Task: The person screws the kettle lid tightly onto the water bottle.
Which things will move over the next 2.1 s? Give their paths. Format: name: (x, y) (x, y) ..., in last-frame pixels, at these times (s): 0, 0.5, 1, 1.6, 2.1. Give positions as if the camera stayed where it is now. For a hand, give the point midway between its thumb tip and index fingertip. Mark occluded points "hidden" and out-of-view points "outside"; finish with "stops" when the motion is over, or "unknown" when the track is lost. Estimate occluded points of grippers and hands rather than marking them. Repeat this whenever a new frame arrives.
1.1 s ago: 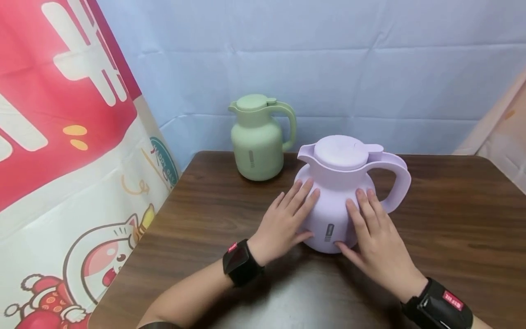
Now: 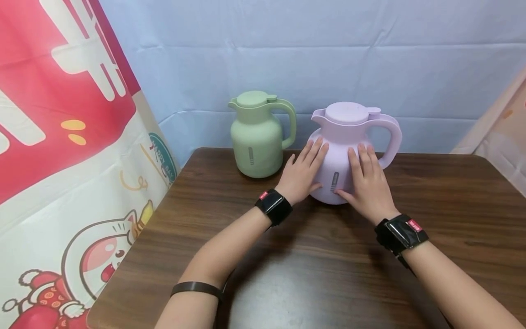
purple thermos kettle: (342, 154) (342, 144) (341, 138) (339, 135) hidden
left hand: (330, 166) (333, 156) (333, 150) (334, 147) unknown
right hand: (350, 173) (351, 160) (350, 153) (350, 148) unknown

